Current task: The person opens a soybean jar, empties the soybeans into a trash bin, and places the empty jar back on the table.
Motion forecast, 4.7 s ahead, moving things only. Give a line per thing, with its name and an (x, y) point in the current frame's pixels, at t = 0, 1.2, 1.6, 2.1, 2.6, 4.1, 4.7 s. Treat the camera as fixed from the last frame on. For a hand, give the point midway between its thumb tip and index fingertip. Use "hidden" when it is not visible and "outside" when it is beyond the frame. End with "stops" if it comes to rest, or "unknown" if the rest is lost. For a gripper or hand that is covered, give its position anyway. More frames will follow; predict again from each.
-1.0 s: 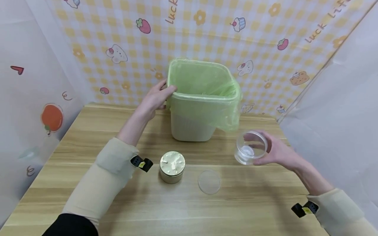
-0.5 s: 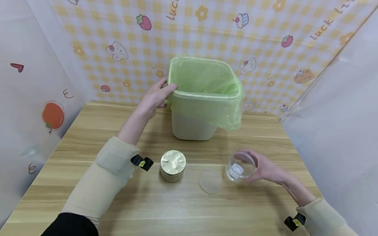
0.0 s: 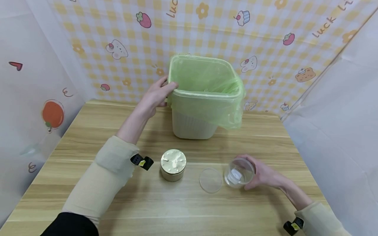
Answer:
clear soybean jar: (173, 175) (173, 175) (173, 175) (173, 175) (173, 175) (174, 172) (176, 167)
left hand: (172, 78) (172, 76) (171, 74) (163, 82) (162, 117) (175, 162) (175, 158)
right hand: (239, 174) (225, 152) (198, 159) (186, 162) (179, 162) (171, 167) (172, 162)

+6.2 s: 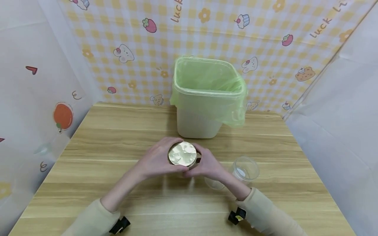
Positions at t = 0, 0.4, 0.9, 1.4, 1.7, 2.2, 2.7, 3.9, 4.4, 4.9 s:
clear soybean jar: (185, 166) (185, 166) (185, 170) (187, 165) (188, 163) (185, 175) (186, 175) (183, 185) (187, 170) (189, 166)
gold jar lid: (182, 155) (183, 154) (181, 159) (183, 156) (184, 154) (183, 160) (182, 162) (182, 168) (182, 159) (184, 154)
left hand: (184, 156) (184, 155) (185, 158) (185, 156) (184, 154) (184, 160) (186, 163) (185, 169) (185, 160) (184, 155)
right hand: (180, 161) (181, 160) (179, 164) (181, 161) (181, 160) (181, 167) (180, 168) (180, 175) (180, 166) (181, 162)

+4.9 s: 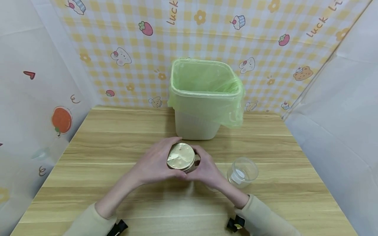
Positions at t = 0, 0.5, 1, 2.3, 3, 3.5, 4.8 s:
clear soybean jar: (187, 167) (181, 183) (185, 172) (191, 157) (207, 154) (223, 149) (253, 132)
gold jar lid: (181, 156) (180, 165) (181, 160) (172, 151) (164, 156) (159, 159) (158, 166)
left hand: (181, 157) (183, 165) (183, 161) (174, 151) (164, 155) (158, 158) (158, 164)
right hand: (179, 163) (179, 175) (179, 168) (185, 160) (205, 157) (220, 152) (251, 131)

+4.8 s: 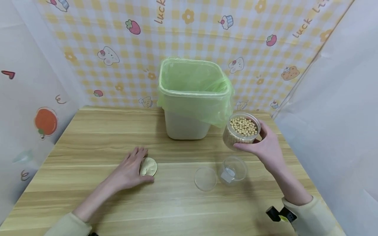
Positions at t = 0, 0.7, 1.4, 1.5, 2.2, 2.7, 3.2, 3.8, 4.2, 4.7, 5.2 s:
clear soybean jar: (242, 131) (252, 112) (255, 87) (255, 85) (246, 66) (238, 60) (228, 54) (219, 52) (214, 53) (209, 55) (208, 56)
left hand: (148, 165) (151, 137) (156, 102) (156, 98) (160, 81) (160, 82) (160, 85) stops
right hand: (239, 130) (249, 110) (252, 85) (251, 82) (242, 64) (234, 57) (224, 52) (214, 50) (210, 53) (207, 54) (205, 55)

